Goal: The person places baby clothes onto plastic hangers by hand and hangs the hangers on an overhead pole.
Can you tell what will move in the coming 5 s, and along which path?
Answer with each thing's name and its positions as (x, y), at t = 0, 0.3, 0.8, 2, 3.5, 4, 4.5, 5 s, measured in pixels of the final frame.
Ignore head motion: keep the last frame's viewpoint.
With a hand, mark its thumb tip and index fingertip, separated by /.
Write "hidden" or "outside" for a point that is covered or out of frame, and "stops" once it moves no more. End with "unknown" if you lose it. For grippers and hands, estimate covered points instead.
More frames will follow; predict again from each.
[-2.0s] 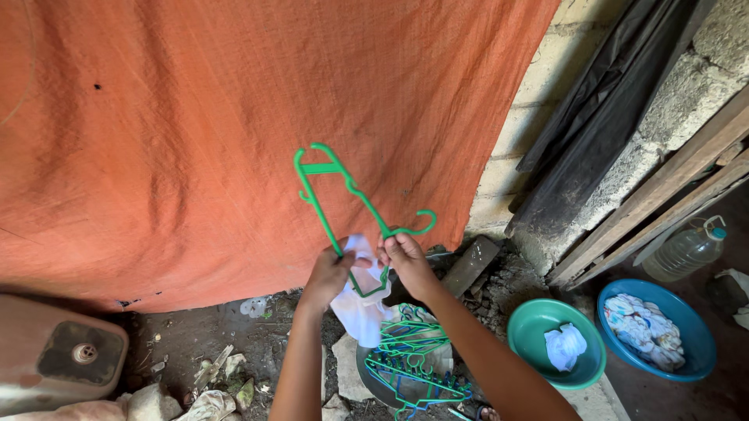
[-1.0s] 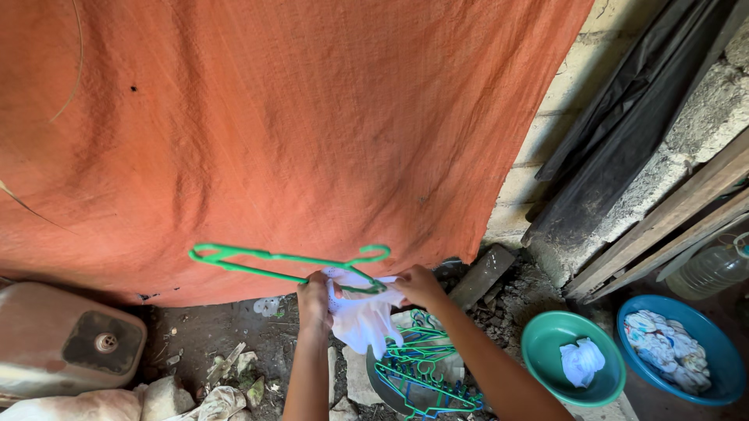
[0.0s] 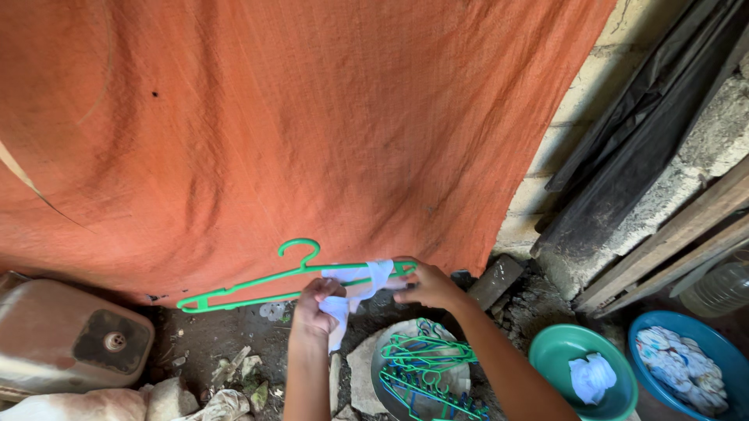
green plastic hanger: (298, 282) (297, 286) (351, 260) (353, 268) (252, 294) (192, 360) (212, 346) (179, 400)
white baby tank top: (351, 295) (360, 305) (360, 300) (350, 293) (263, 372) (220, 361) (261, 361) outside
left hand: (327, 277)/(321, 284) (334, 279)/(332, 281) (307, 276)/(320, 259) (312, 272)/(298, 248) (207, 405)/(182, 418) (305, 331)/(272, 326) (262, 359)/(257, 360) outside
right hand: (395, 294)/(392, 262) (387, 277)/(379, 262) (433, 251)/(426, 255) (415, 258)/(402, 253) (283, 253)/(272, 251) (225, 328)/(209, 324) (229, 313)/(211, 314) (212, 346)/(201, 343)

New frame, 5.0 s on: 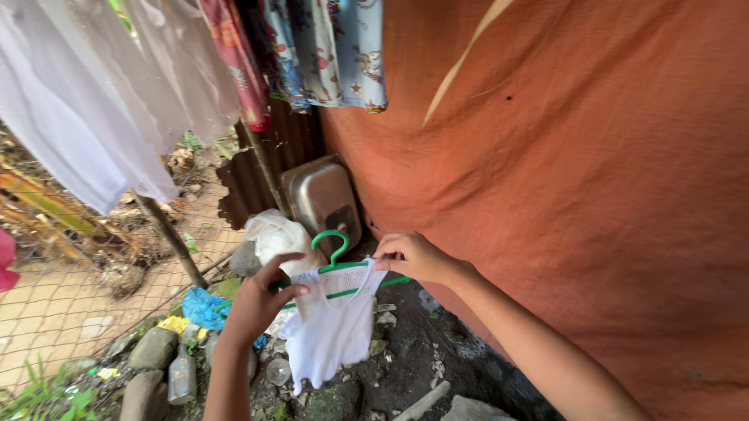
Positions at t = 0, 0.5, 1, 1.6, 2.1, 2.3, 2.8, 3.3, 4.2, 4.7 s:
green plastic hanger: (339, 278) (252, 289) (58, 218) outside outside outside hidden hidden hidden hidden
white baby tank top: (331, 322) (279, 319) (165, 294) outside (34, 90) (12, 100) outside hidden hidden hidden
left hand: (305, 285)/(297, 268) (219, 287)/(220, 287) (96, 254)/(30, 244) outside outside outside (271, 236)/(256, 217) outside outside outside
right hand: (377, 270)/(373, 261) (327, 300)/(294, 272) (160, 246)/(99, 201) outside outside outside (262, 250)/(251, 226) outside outside outside

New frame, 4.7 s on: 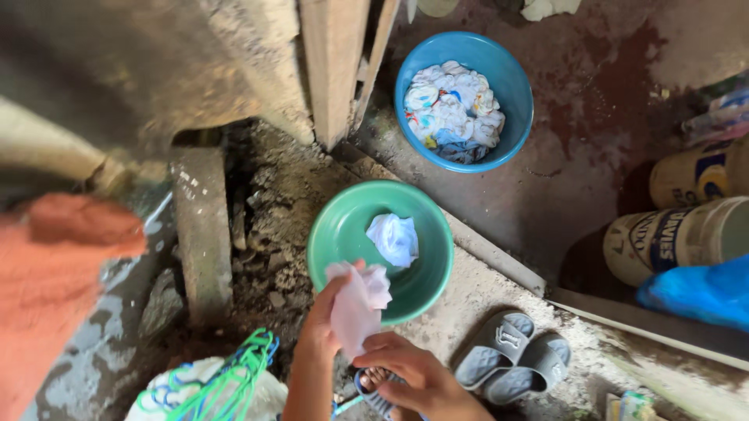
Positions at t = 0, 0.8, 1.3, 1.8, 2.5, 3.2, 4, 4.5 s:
white mesh baby tank top: (357, 304) outside outside outside hidden hidden hidden hidden
green plastic hanger: hidden (249, 373) (239, 392) outside hidden hidden outside hidden
left hand: (329, 274)/(354, 269) outside outside outside unknown
right hand: (382, 388)/(364, 360) (246, 382)/(230, 377) (250, 409)/(251, 398) outside unknown

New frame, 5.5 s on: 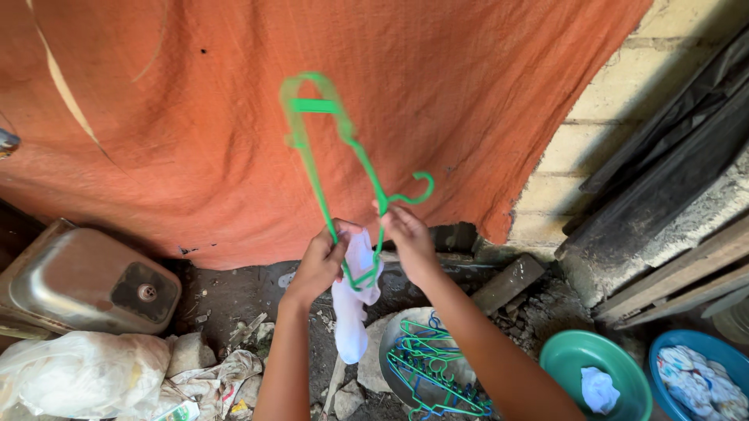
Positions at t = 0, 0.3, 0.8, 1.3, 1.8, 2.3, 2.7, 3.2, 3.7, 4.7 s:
white mesh baby tank top: (353, 295) (353, 276) (357, 274) (376, 265) (357, 259) (376, 268) (368, 266) (351, 267) (347, 263) (351, 269)
green plastic hanger: (342, 185) (314, 180) (261, 204) (252, 233) (269, 253) (318, 226) (334, 232) (379, 235) (387, 226) (342, 236)
left hand: (351, 234)/(361, 232) (331, 232)/(344, 225) (306, 232)/(313, 220) (314, 236)/(324, 233) (323, 245)/(321, 220) (323, 258)/(326, 228) (321, 254)/(326, 223) (293, 251)/(299, 225) (276, 227)/(268, 206) (307, 230)/(302, 228)
right hand: (396, 217)/(387, 210) (376, 261)/(373, 265) (396, 231)/(391, 232) (396, 223)/(380, 215) (369, 228)/(356, 210) (408, 226)/(401, 215) (421, 225)/(411, 218) (447, 226)/(443, 226) (456, 220)/(451, 218) (407, 216)/(406, 221)

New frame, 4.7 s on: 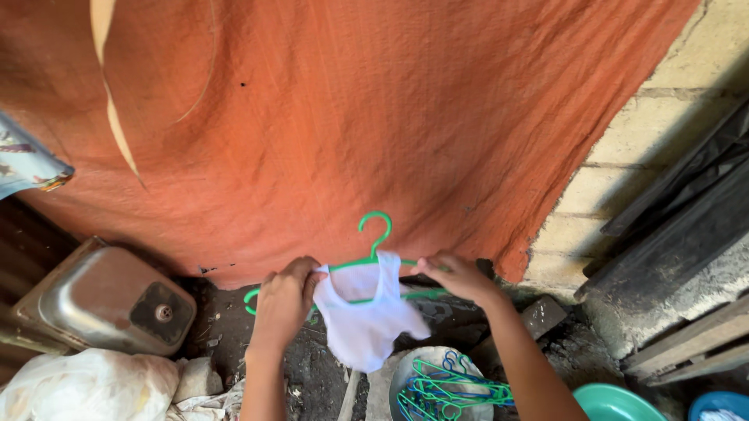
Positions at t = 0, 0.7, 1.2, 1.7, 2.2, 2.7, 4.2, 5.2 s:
white mesh baby tank top: (365, 313) (315, 345) (262, 403) outside outside outside hidden hidden
green plastic hanger: (357, 278) (294, 320) (231, 384) outside outside outside hidden hidden
left hand: (323, 274)/(318, 270) (263, 330)/(255, 330) (192, 404)/(189, 394) outside outside outside unknown
right hand: (423, 259)/(422, 263) (340, 284)/(333, 277) (280, 343)/(274, 337) (194, 406)/outside outside outside unknown

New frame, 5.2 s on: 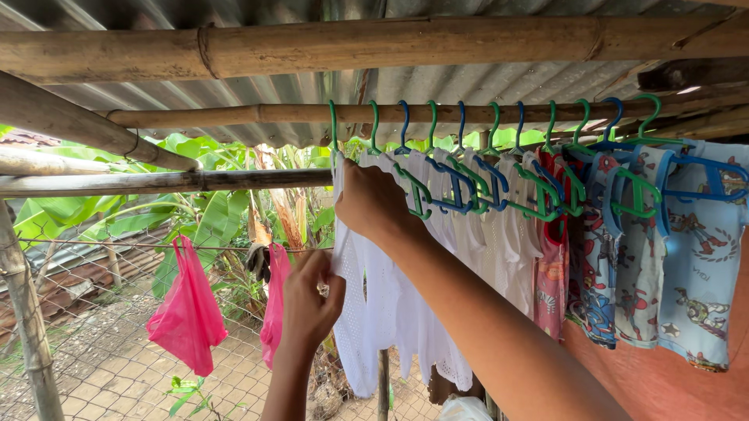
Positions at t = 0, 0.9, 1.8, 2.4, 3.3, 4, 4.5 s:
left hand: (334, 275)/(329, 279) outside unknown
right hand: (350, 195)/(352, 171) outside unknown

